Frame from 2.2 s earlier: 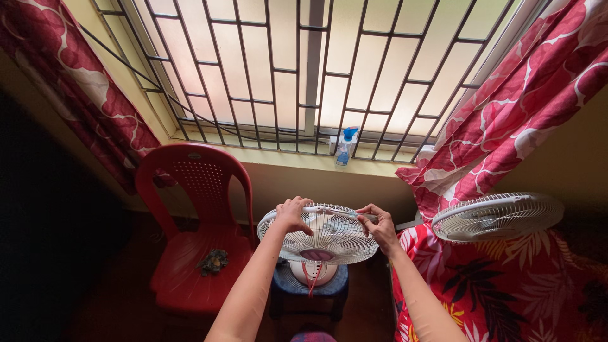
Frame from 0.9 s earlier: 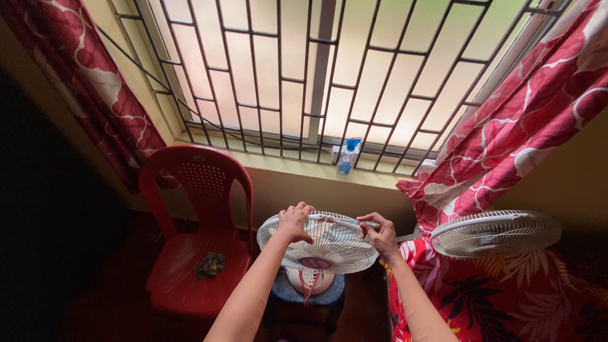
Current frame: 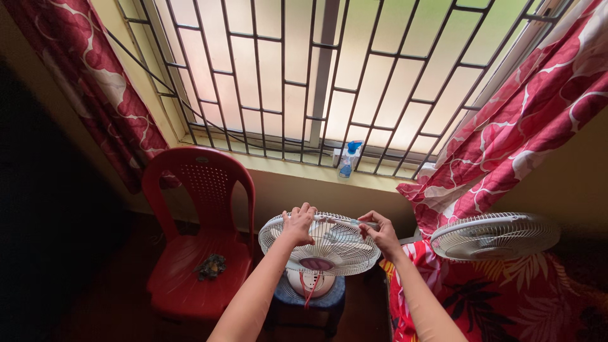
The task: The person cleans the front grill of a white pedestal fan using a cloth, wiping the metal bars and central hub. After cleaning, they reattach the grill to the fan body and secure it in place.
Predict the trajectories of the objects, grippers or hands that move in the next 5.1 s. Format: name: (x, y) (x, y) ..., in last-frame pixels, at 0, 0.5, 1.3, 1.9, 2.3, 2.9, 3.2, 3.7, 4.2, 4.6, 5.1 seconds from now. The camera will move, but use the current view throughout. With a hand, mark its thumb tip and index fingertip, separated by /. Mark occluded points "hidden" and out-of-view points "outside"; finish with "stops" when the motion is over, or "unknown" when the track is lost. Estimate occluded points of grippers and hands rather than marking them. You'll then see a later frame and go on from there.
left hand: (314, 245)/(315, 210) (313, 246)/(315, 210) (313, 244)/(315, 209) (313, 244)/(313, 208) (312, 245)/(312, 209) (311, 246)/(312, 210) (311, 244)/(314, 209) (301, 242)/(294, 205) (307, 245)/(308, 209) (308, 244)/(310, 210) (306, 248)/(305, 209)
right hand: (359, 224)/(358, 222) (361, 221)/(357, 221) (359, 224)/(355, 221) (358, 217)/(355, 232) (354, 220)/(351, 217) (354, 217)/(350, 228) (357, 221)/(361, 241) (347, 237)/(359, 220) (351, 248)/(362, 227) (349, 248)/(360, 224) (347, 250)/(360, 232)

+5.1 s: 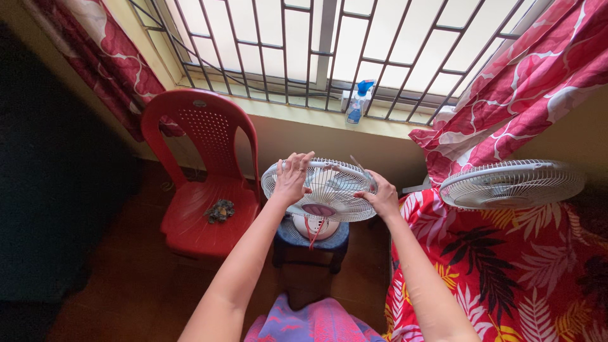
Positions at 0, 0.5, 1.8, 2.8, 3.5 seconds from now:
slim screwdriver with pale handle: (364, 171) (331, 241) (291, 238) stops
left hand: (311, 192)/(310, 153) (233, 271)/(212, 237) (248, 293)/(249, 287) (263, 295)/(271, 289) (286, 235)/(283, 197)
right hand: (352, 195)/(367, 177) (339, 246)/(342, 245) (297, 250)/(289, 239) (314, 291)/(319, 278) (347, 257)/(361, 222)

